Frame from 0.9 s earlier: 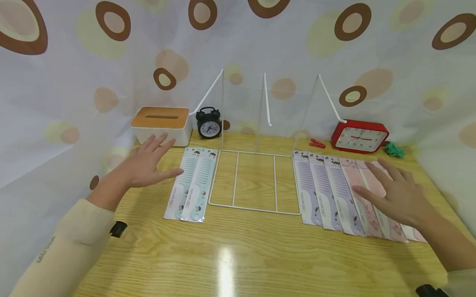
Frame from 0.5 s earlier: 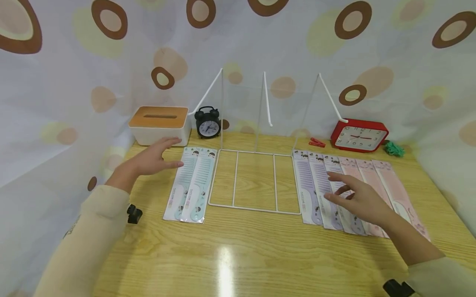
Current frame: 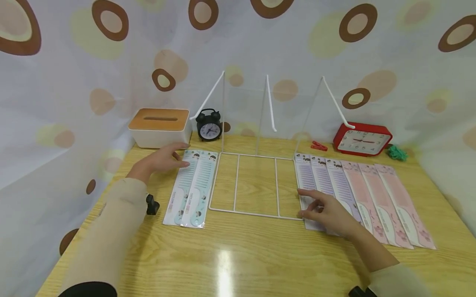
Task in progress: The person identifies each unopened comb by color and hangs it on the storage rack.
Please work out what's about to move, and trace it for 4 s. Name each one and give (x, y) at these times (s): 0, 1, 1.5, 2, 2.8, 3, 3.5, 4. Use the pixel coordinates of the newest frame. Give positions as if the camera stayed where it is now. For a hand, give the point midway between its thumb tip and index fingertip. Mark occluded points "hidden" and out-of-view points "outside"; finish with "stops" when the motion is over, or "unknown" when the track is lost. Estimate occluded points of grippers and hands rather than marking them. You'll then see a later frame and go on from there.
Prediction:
packaged mint green comb: (181, 186) (177, 196) (162, 203) (168, 201) (199, 168) (200, 163) (224, 120) (220, 124)
left hand: (198, 155) (190, 162) (165, 158) (171, 161) (198, 121) (205, 116) (222, 89) (221, 87)

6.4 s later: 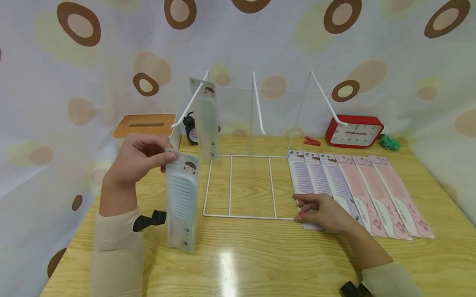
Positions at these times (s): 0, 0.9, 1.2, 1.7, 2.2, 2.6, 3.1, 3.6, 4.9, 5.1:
packaged mint green comb: (182, 203) (191, 167) (194, 143) (204, 138) (198, 135) stops
packaged purple comb: (302, 185) (302, 185) (302, 185) (302, 185) (302, 185) (302, 185) (302, 185) (304, 187) (300, 192) (287, 203)
left hand: (183, 156) (180, 124) (185, 126) (196, 121) (202, 154) (212, 191) (214, 198) stops
right hand: (297, 204) (297, 205) (298, 204) (297, 204) (298, 203) (301, 170) (299, 164) (299, 157) (328, 145) (314, 155)

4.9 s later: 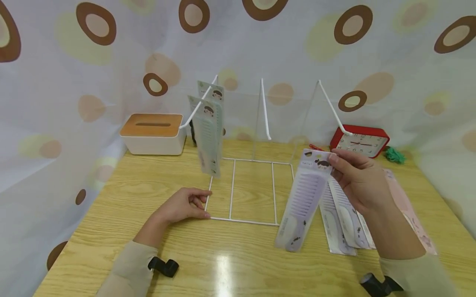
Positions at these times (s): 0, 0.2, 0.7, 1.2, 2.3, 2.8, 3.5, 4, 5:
packaged purple comb: (305, 199) (293, 209) (273, 181) (267, 158) (254, 122) (258, 121) stops
packaged purple comb: (332, 213) (332, 213) (332, 213) (332, 213) (332, 213) (332, 213) (332, 213) (332, 204) (305, 180)
right hand: (333, 153) (319, 163) (291, 136) (281, 116) (279, 98) (295, 134) (317, 167) (316, 169) (335, 147)

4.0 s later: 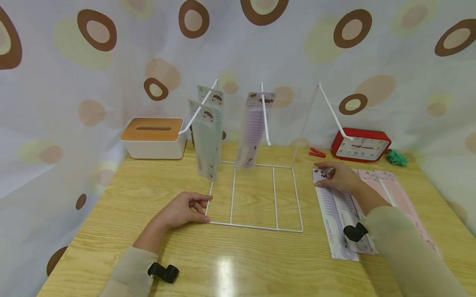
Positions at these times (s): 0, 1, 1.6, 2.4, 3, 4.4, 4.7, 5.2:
packaged purple comb: (330, 211) (298, 188) (270, 189) (263, 162) (258, 149) (258, 143) stops
right hand: (317, 172) (335, 151) (304, 157) (275, 123) (274, 106) (323, 164) (328, 171) (331, 171)

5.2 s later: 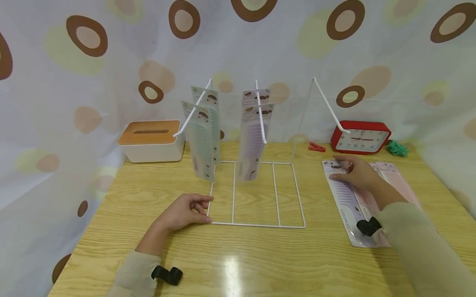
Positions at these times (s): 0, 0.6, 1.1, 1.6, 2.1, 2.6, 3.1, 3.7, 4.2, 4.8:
packaged purple comb: (348, 204) (347, 205) (343, 202) (312, 203) (264, 193) (262, 185) (256, 165) (254, 161) stops
right hand: (331, 165) (334, 156) (351, 145) (330, 154) (284, 150) (280, 136) (278, 123) (283, 136) (320, 146) (347, 158)

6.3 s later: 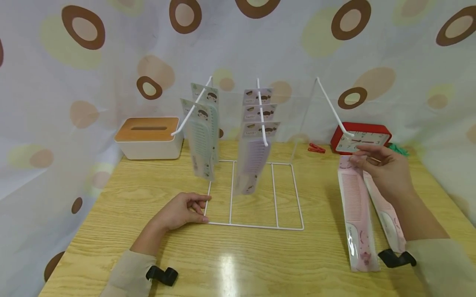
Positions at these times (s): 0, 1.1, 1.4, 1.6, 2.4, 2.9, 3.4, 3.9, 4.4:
packaged pink comb: (356, 211) (339, 183) (327, 168) (316, 152) (306, 125) stops
right hand: (354, 154) (364, 126) (348, 117) (340, 103) (330, 84) (337, 100) (353, 144) (368, 162) (362, 173)

